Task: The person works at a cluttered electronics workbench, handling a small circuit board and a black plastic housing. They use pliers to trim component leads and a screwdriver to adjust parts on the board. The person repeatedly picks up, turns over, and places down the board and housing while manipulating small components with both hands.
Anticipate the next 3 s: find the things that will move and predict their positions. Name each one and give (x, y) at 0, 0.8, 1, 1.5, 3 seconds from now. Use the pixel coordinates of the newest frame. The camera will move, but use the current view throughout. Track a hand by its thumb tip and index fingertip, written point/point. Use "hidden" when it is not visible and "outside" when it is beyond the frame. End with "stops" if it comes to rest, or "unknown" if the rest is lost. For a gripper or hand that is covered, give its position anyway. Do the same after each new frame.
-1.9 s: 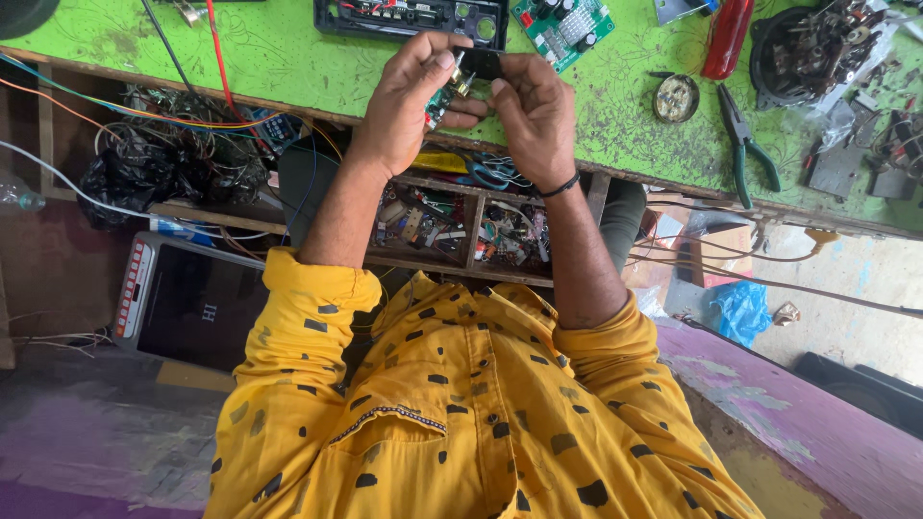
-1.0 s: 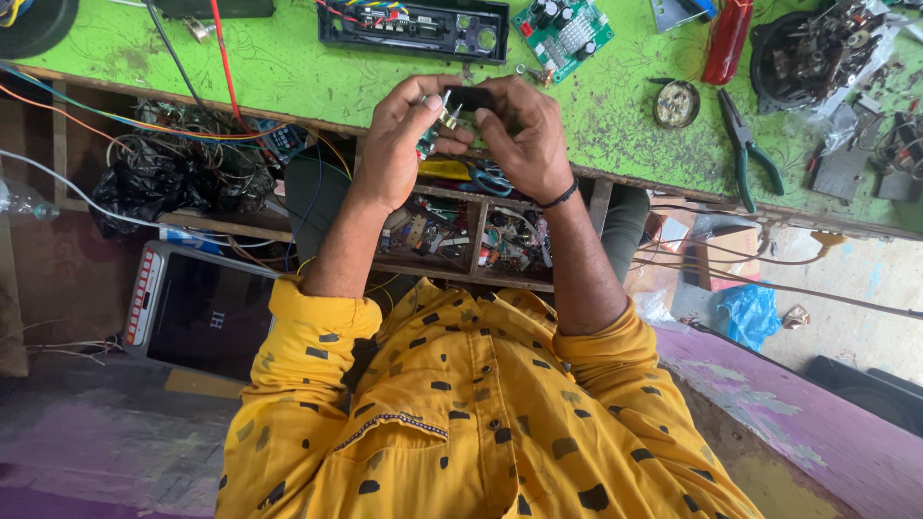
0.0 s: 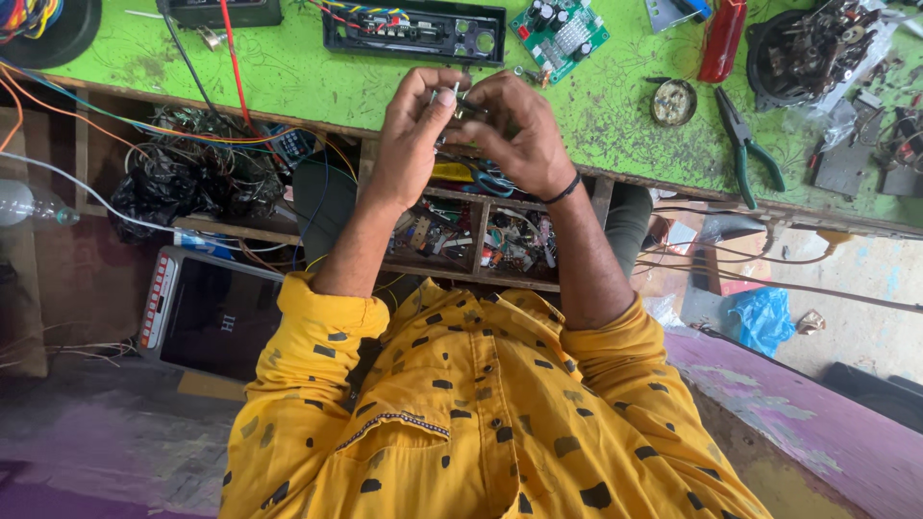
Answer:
small green circuit board with potentiometers: (448, 118) (462, 133) (465, 128) (482, 124) (435, 78)
black mounting plate with holes: (470, 105) (495, 103) (500, 99) (517, 104) (465, 47)
left hand: (446, 92)/(460, 83) (465, 102)/(467, 82) (471, 99)/(479, 77) (513, 139)/(499, 89) (468, 88)/(452, 79)
right hand: (466, 128)/(472, 101) (473, 122)/(485, 104) (477, 118)/(494, 100) (495, 119)/(509, 99) (533, 101)/(565, 64)

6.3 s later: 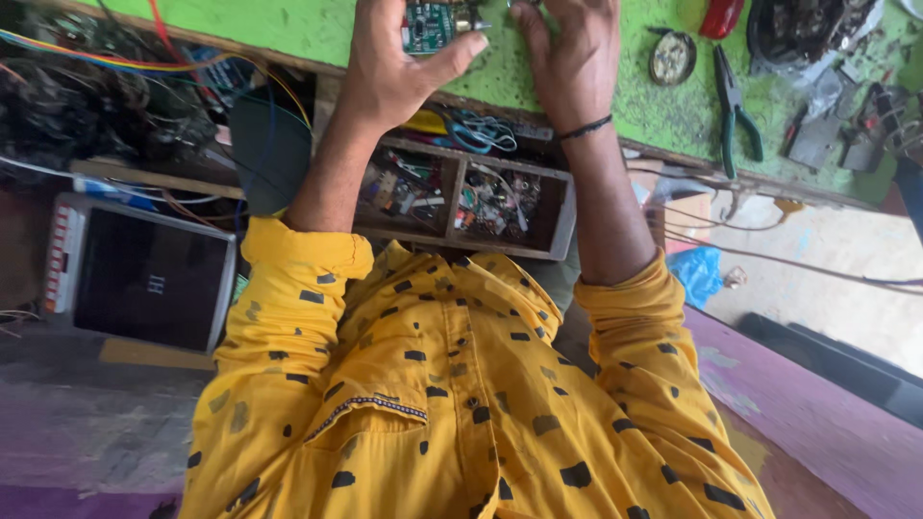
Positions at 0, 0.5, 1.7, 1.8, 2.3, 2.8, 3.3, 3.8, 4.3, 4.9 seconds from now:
small green circuit board with potentiometers: (433, 26) outside (426, 14) (425, 16) (440, 26) (448, 33) (448, 39) (449, 41) (442, 33) (440, 38)
black mounting plate with holes: hidden outside outside outside outside (486, 1) (486, 11) (487, 14) (476, 3) (477, 11)
left hand: (469, 46)/outside outside (472, 23)/outside (473, 28)/outside (486, 47)/(468, 16) (494, 63)/(480, 11) (494, 81)/(476, 26) (493, 86)/(477, 32) (487, 67)/(471, 20) (485, 71)/(470, 29)
right hand: (516, 4)/outside (537, 1)/outside (481, 18)/(486, 11) (479, 18)/(489, 13) (486, 40)/(487, 21) (494, 45)/(493, 27) (496, 42)/(496, 50) (493, 52)/(495, 51) (522, 58)/(494, 71) (549, 51)/(497, 53)

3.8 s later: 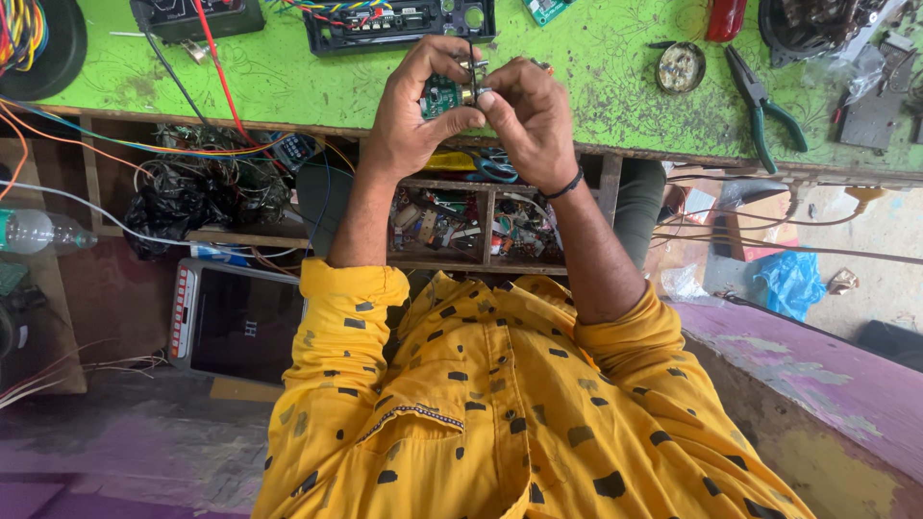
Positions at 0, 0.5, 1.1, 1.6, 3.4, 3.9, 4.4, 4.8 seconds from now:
small green circuit board with potentiometers: (443, 97) (436, 91) (437, 95) (435, 95) hidden hidden (413, 95) (398, 110)
black mounting plate with holes: (472, 69) (461, 63) (465, 68) (462, 69) hidden hidden hidden (395, 77)
right hand: (485, 98)/(488, 96) (510, 98)/(491, 112) (532, 88)/(493, 97) (533, 84)/(503, 105) (551, 220)/(552, 224) (548, 214)/(548, 207) (549, 223)/(546, 215) (542, 223)/(536, 217)

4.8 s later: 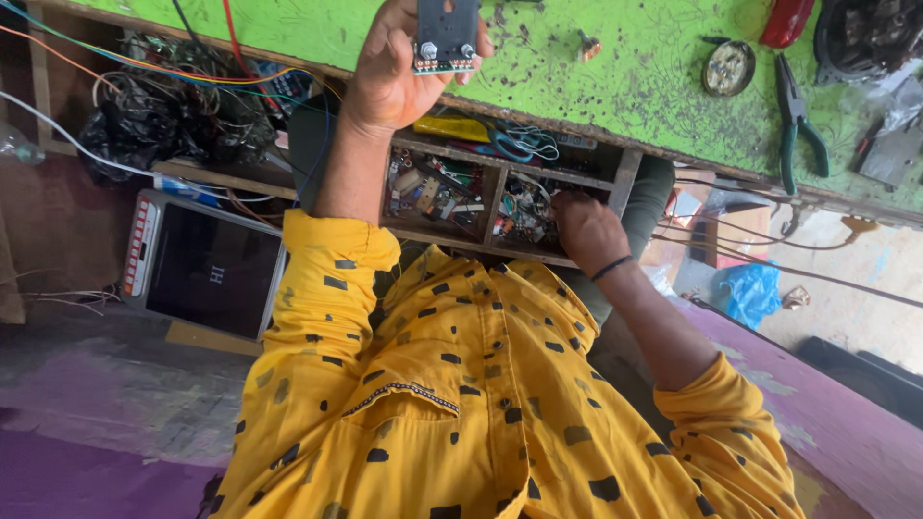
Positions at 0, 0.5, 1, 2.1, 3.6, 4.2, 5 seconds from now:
small green circuit board with potentiometers: (443, 66) (460, 68) (457, 68) (481, 58) (475, 77) (492, 74) hidden
black mounting plate with holes: (447, 26) (460, 24) (471, 26) (519, 42) (496, 32) (507, 31) hidden
left hand: (397, 48)/(461, 22) (424, 64)/outside (445, 74)/outside (505, 114)/(526, 7) (457, 45)/(508, 1) (481, 62)/outside unknown
right hand: (557, 212)/(551, 205) (531, 75)/(542, 72) (493, 69)/(510, 44) (532, 63)/(533, 47) (500, 80)/(509, 57) (521, 74)/(528, 48) (596, 144)/(592, 137)

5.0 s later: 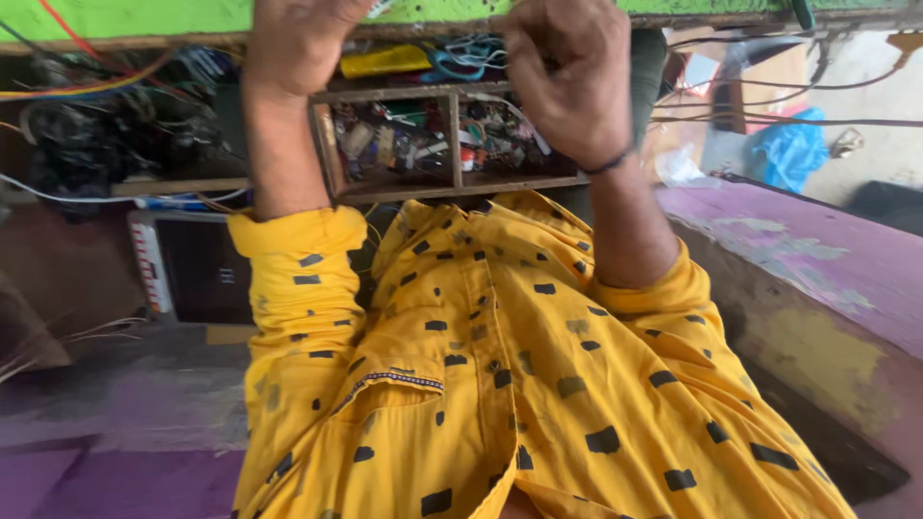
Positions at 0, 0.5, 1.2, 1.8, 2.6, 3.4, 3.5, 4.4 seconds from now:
small green circuit board with potentiometers: hidden hidden (375, 4) outside outside outside outside outside
right hand: (516, 43)/(507, 36) (553, 117)/(551, 118) (532, 129)/(538, 130) (485, 104)/(486, 90) outside (359, 0)/outside (364, 18)/outside (372, 10)/outside

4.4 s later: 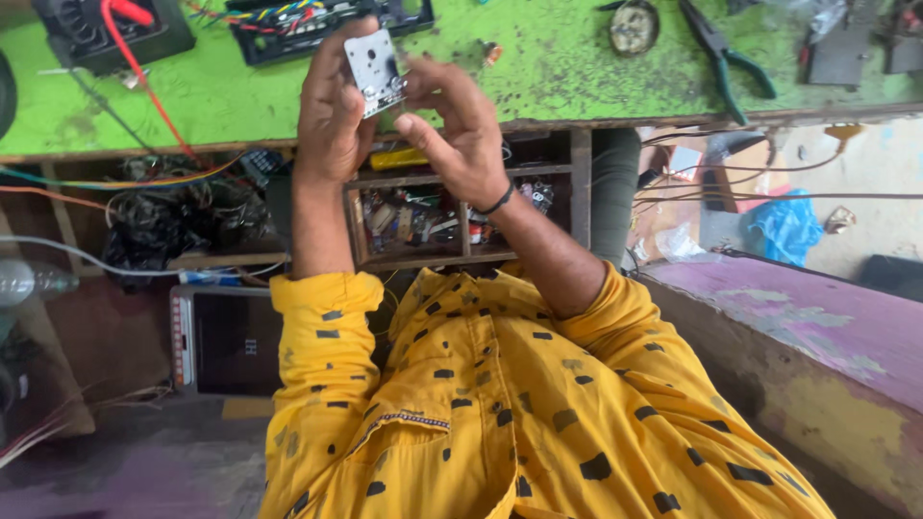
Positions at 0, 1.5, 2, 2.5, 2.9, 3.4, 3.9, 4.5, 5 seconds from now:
small green circuit board with potentiometers: (384, 101) (426, 115) (397, 104) (388, 107) (391, 105) (386, 105) (412, 170) (536, 349) (501, 148)
black mounting plate with holes: (374, 65) (445, 99) (429, 74) (416, 78) (421, 79) (416, 80) (404, 125) (564, 332) (509, 96)
T-handle socket wrench with blue grip: hidden hidden hidden hidden hidden hidden hidden (582, 216) (532, 153)
left hand: (353, 100)/(369, 30) (460, 145)/(456, 64) (430, 101)/(417, 40) (433, 116)/(413, 48) (436, 117)/(418, 57) (433, 120)/(415, 57) (381, 158)/(438, 113) (510, 351)/(584, 319) (462, 125)/(525, 76)
right hand: (401, 120)/(411, 66) (458, 116)/(464, 130) unknown

